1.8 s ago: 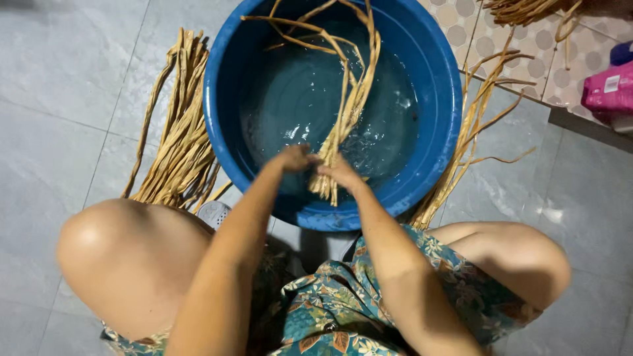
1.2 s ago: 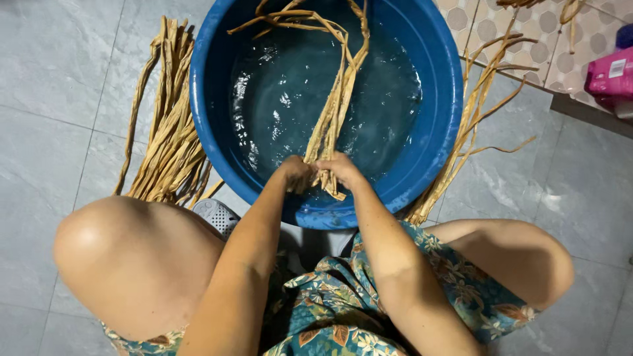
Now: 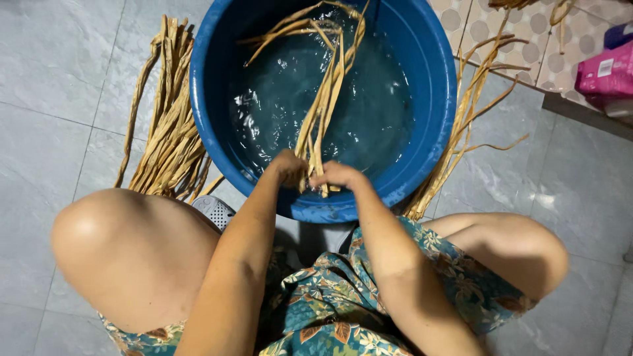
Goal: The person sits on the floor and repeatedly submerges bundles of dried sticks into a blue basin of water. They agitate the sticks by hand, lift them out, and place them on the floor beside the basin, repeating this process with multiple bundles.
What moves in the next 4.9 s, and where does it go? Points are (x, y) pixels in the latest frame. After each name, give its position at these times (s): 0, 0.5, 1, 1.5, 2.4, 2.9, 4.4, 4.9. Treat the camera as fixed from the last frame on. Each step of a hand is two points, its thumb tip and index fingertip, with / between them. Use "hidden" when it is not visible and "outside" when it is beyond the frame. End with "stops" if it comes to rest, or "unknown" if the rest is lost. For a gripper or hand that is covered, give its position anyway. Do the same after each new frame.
bundle of dried tan stalks: (330, 89) (332, 82) (339, 76) (347, 83) (309, 103) (269, 112) (296, 99) (300, 130)
left hand: (310, 161)/(309, 162) (315, 149)/(311, 157) (316, 154)/(314, 155) (308, 151)/(292, 149) (286, 147)/(270, 148) (183, 107)/(186, 105) (254, 131)/(245, 134) (236, 156)/(240, 150)
right hand: (309, 178)/(309, 178) (315, 161)/(313, 161) (340, 134)/(339, 136) (330, 114)/(327, 123) (295, 112)/(285, 120) (383, 118)/(377, 122) (286, 117)/(267, 125) (358, 93)/(352, 94)

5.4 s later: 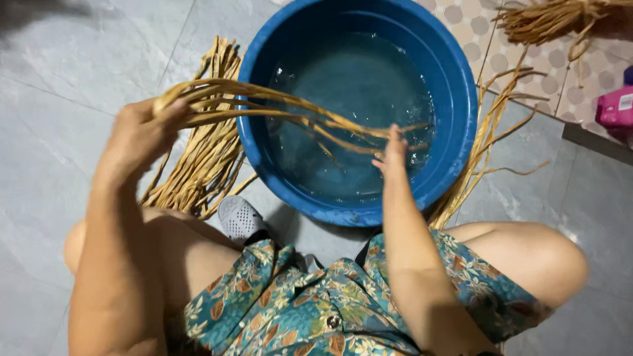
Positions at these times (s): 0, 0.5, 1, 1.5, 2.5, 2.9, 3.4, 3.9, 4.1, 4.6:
bundle of dried tan stalks: (292, 109) (321, 140) (301, 115) (327, 116) (296, 134) (307, 123) (325, 119) (319, 96) (308, 100) (315, 111)
left hand: (184, 103)/(190, 119) (310, 199)/(292, 200) (232, 117)/(232, 125) (284, 148)/(279, 141) (247, 122)/(245, 136) (285, 162)/(278, 169) (304, 164)/(290, 166) (224, 95)/(233, 109) (257, 96)/(250, 110) (273, 68)/(279, 67)
right hand: (391, 125)/(396, 134) (312, 143)/(308, 146) (396, 128)/(385, 130) (301, 125)/(299, 140) (325, 112)/(313, 116) (303, 116)/(302, 132) (326, 103)/(326, 119) (428, 94)/(419, 106) (385, 88)/(395, 74) (314, 131)/(310, 121)

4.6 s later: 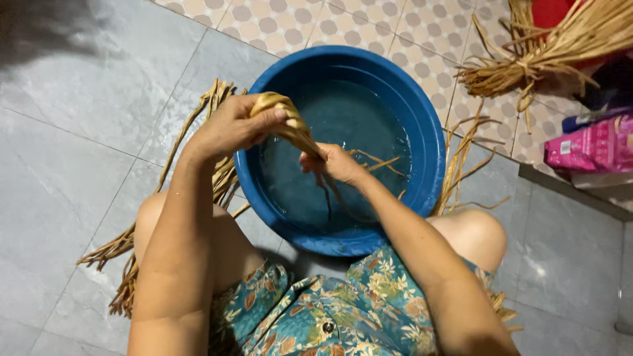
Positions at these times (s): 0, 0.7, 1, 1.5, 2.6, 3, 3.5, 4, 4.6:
bundle of dried tan stalks: (310, 146) (336, 170) (342, 163) (318, 132) (332, 154) (322, 152) (342, 167) (344, 170) (345, 173)
left hand: (282, 113)/(284, 111) (306, 141)/(297, 136) (332, 135)/(322, 165) (334, 129)/(337, 135) (342, 157)/(340, 170) (332, 148)/(326, 167) (343, 175)/(344, 178) (347, 174)/(342, 192) (345, 182)/(342, 191)
right hand: (306, 163)/(303, 155) (322, 173)/(321, 176) (331, 160)/(329, 157) (344, 134)/(341, 141) (359, 123)/(352, 120) (376, 120)/(351, 116) (392, 107)/(379, 104) (351, 124)/(349, 123) (358, 121)/(351, 120)

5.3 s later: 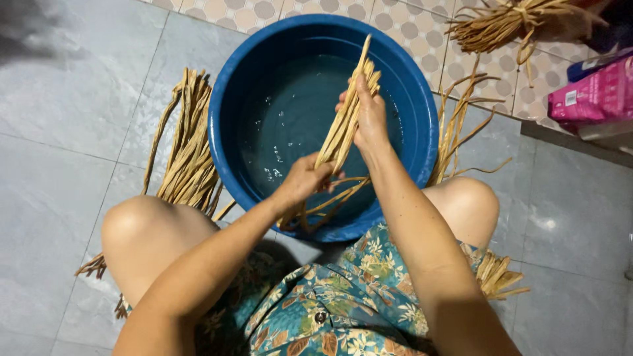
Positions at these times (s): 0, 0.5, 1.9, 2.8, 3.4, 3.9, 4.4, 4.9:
bundle of dried tan stalks: (333, 150) (314, 145) (312, 149) (317, 152) (332, 142) (325, 141) (335, 140) (325, 107)
left hand: (332, 162)/(336, 161) (317, 130)/(324, 132) (312, 118)/(313, 116) (317, 116)/(331, 128) (332, 144)/(333, 162) (334, 145)/(332, 168) (338, 156)/(331, 155) (310, 113)/(326, 133)
right hand: (360, 77)/(349, 83) (332, 92)/(332, 85) (326, 92)/(319, 90) (321, 105)/(309, 91) (336, 92)/(330, 88) (331, 103)/(328, 96) (346, 87)/(336, 88) (363, 84)/(356, 82)

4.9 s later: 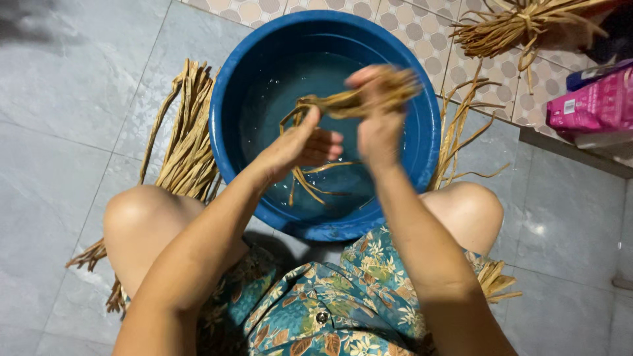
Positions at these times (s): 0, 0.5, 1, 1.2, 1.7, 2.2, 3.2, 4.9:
bundle of dried tan stalks: (331, 105) (287, 88) (350, 108) (275, 82) (301, 108) (311, 111) (609, 141) hidden
left hand: (314, 110)/(329, 131) (301, 108)/(308, 120) (335, 156)/(336, 171) (285, 106)/(300, 108) (319, 162)/(317, 157) (309, 152)/(304, 161) (286, 78)/(285, 72) (161, 173)/(144, 172)
right hand: (371, 84)/(363, 81) (329, 106)/(318, 105) (369, 80)/(348, 81) (297, 128)/(293, 105) (328, 170)/(327, 161) (302, 176)/(305, 176) (601, 114)/(584, 120) (496, 93)/(490, 79)

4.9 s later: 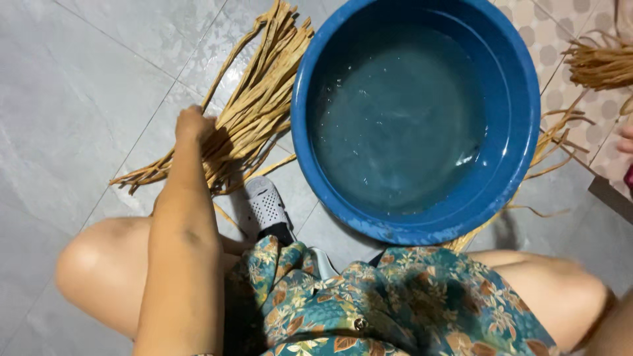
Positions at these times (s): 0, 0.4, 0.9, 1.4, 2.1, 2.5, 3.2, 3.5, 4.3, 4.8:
bundle of dried tan stalks: (228, 114) (233, 121) (211, 106) (149, 71) (176, 11) (397, 13) (361, 67) (352, 70) (348, 76) (361, 81)
left hand: (219, 117)/(202, 111) (238, 126)/(227, 121) (219, 107)/(208, 98) (179, 88)/(171, 81) outside (415, 35)/(413, 22) (361, 84)/(361, 66) (360, 145)/(342, 132) (369, 130)/(374, 140) (374, 138)/(381, 142)
right hand: (614, 146)/(610, 128) (464, 171)/(459, 149) (458, 168)/(458, 141) (452, 164)/(451, 135) (445, 160)/(442, 132) (473, 170)/(468, 146) (443, 157)/(434, 146) (396, 134)/(410, 122) (371, 131)/(374, 130) (369, 137)/(374, 133)

